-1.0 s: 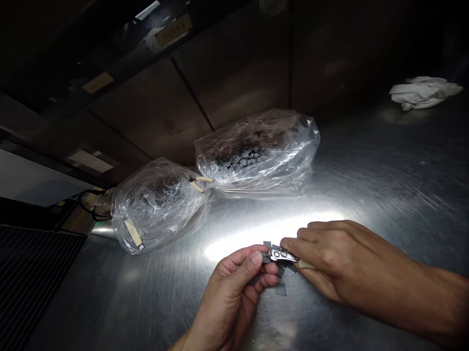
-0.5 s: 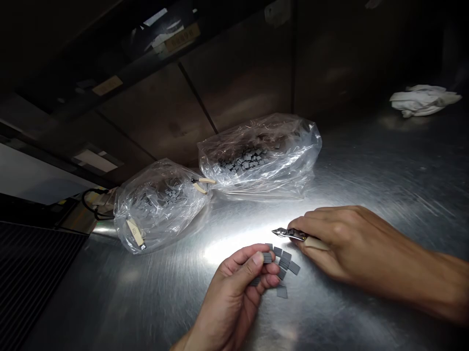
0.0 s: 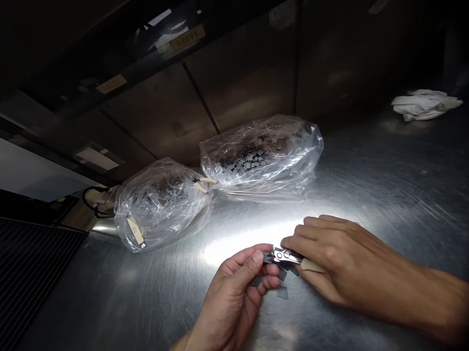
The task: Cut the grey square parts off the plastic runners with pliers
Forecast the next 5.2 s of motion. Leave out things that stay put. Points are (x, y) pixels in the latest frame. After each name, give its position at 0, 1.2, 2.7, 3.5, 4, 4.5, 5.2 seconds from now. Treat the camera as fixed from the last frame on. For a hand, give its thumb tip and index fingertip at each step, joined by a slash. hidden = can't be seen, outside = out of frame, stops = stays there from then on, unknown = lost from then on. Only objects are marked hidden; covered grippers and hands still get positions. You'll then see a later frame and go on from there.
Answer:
cutting pliers with cream handles: (299, 260) (294, 261) (297, 262) (302, 262) (300, 232) (315, 226) (299, 245)
handful of grey square parts: (256, 280) (258, 280) (246, 274) (240, 262) hidden hidden hidden
grey square part: hidden hidden hidden hidden hidden (285, 239) (266, 243)
left hand: (269, 252)/(271, 249) (269, 252)/(270, 249) (259, 248)/(259, 242) (242, 242)/(251, 241) (240, 123)/(240, 124) (302, 248)/(295, 236) (267, 243)/(267, 239)
right hand: (298, 254)/(290, 259) (306, 251)/(291, 259) (293, 268)/(284, 265) (306, 272)/(287, 267) (290, 242)/(290, 245) (285, 229)/(288, 234) (302, 243)/(286, 241)

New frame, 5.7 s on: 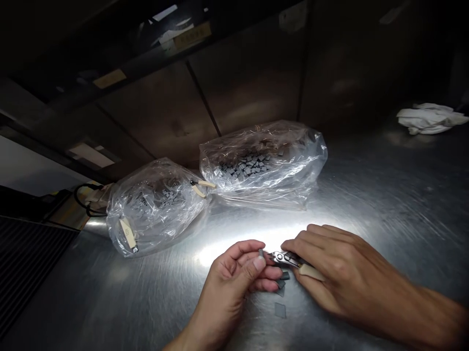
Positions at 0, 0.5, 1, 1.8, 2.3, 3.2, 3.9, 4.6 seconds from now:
grey square part: (262, 254) (266, 258) (267, 259) (267, 261) (267, 261) (260, 252) (259, 255) (264, 265)
left hand: (268, 256)/(265, 247) (267, 256)/(273, 250) (267, 256)/(274, 251) (269, 258)/(276, 255) (269, 258)/(276, 255) (264, 249)/(265, 247) (259, 247)/(267, 253) (263, 249)/(272, 269)
right hand: (299, 259)/(282, 256) (302, 256)/(291, 258) (304, 255)/(295, 262) (305, 261)/(291, 259) (305, 260)/(290, 261) (302, 251)/(291, 248) (299, 260)/(287, 258) (303, 255)/(286, 255)

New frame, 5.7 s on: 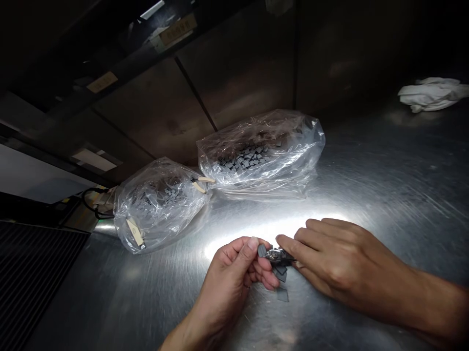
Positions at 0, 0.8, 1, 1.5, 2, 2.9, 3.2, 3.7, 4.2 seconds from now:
cutting pliers with cream handles: (289, 258) (288, 256) (288, 256) (288, 258) (288, 259) (290, 259) (295, 252) (293, 257) (293, 257)
left hand: (261, 237)/(272, 250) (263, 237)/(267, 267) (262, 238)/(267, 264) (261, 237)/(268, 261) (260, 235)/(271, 251) stops
right hand: (298, 245)/(282, 245) (295, 242)/(278, 241) (296, 242)/(280, 242) (295, 244)/(278, 242) (295, 246)/(286, 252) (302, 244)/(284, 249) (298, 243)/(294, 248) (305, 245)/(300, 257) (305, 241)/(302, 258)

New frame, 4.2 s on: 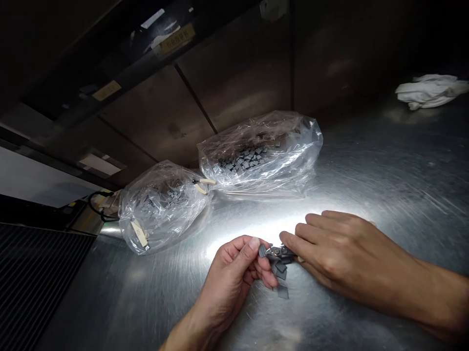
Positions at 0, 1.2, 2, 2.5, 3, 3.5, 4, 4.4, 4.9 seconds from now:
cutting pliers with cream handles: (292, 255) (308, 247) (300, 252) (300, 246) (299, 245) (293, 247) stops
grey square part: (262, 251) hidden hidden hidden (244, 280) (249, 288) (251, 286) stops
grey square part: hidden (275, 251) (268, 256) (266, 252) (265, 246) (264, 243) (265, 245) stops
left hand: (263, 238)/(271, 251) (256, 238)/(260, 236) (273, 258)/(279, 251) (261, 241)/(265, 243) (255, 238)/(260, 244) (260, 239)/(264, 252) (264, 243)/(271, 238) stops
right hand: (303, 239)/(301, 256) (288, 252)/(278, 253) (274, 250)/(276, 252) (298, 241)/(278, 238) (295, 240)/(281, 237) (289, 238)/(283, 239) (292, 239)/(284, 240) (293, 243)/(287, 245) (295, 247)/(285, 246)

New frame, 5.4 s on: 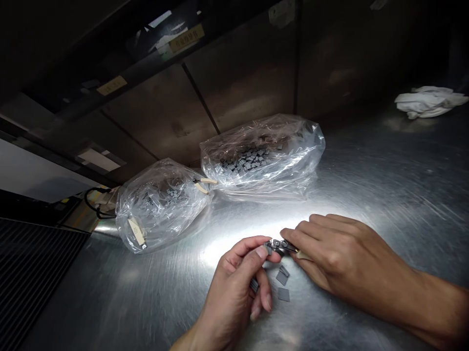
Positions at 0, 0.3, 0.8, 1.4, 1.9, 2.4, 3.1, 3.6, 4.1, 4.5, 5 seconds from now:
cutting pliers with cream handles: (294, 251) (294, 250) (299, 239) (302, 242) (298, 249) (298, 251) (295, 248) (293, 248) (293, 248) (296, 248) (297, 251)
grey square part: (268, 248) (268, 248) (266, 246) (259, 242) (262, 245) (266, 247) stops
left hand: (268, 242)/(274, 243) (268, 242)/(275, 243) (263, 243)/(270, 238) (259, 238)/(263, 237) (261, 241)/(265, 232) (266, 244)/(267, 240) (266, 245)/(267, 240) stops
right hand: (295, 246)/(288, 248) (297, 245)/(289, 247) (297, 236)/(288, 231) (297, 235)/(287, 232) (295, 240)/(290, 245) (298, 241)/(290, 243) (303, 236)/(289, 241) (304, 237)/(285, 238) (305, 236)/(284, 234) (302, 237)/(285, 234) (293, 242)/(285, 243)

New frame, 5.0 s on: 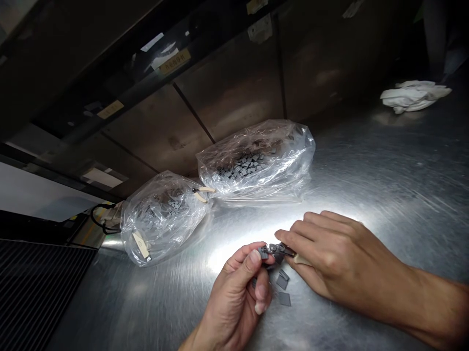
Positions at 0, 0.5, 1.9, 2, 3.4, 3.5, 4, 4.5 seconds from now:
grey square part: (254, 283) hidden hidden hidden (244, 273) (247, 274) (258, 292) (260, 292)
grey square part: (262, 253) (263, 255) (261, 253) (261, 253) (247, 248) (249, 250) (266, 264) (270, 265)
left hand: (262, 249)/(265, 249) (264, 253)/(266, 250) (259, 251)/(259, 249) (259, 251)/(259, 249) (249, 240)/(253, 250) (249, 242)/(253, 247) (263, 252)/(278, 269) (266, 252)/(278, 268)
right hand: (288, 245)/(282, 248) (290, 248)/(282, 249) (293, 250)/(288, 258) (293, 250)/(287, 257) (286, 261)/(275, 264) (285, 258)/(275, 262) (276, 265)/(270, 260) (286, 256)/(272, 254)

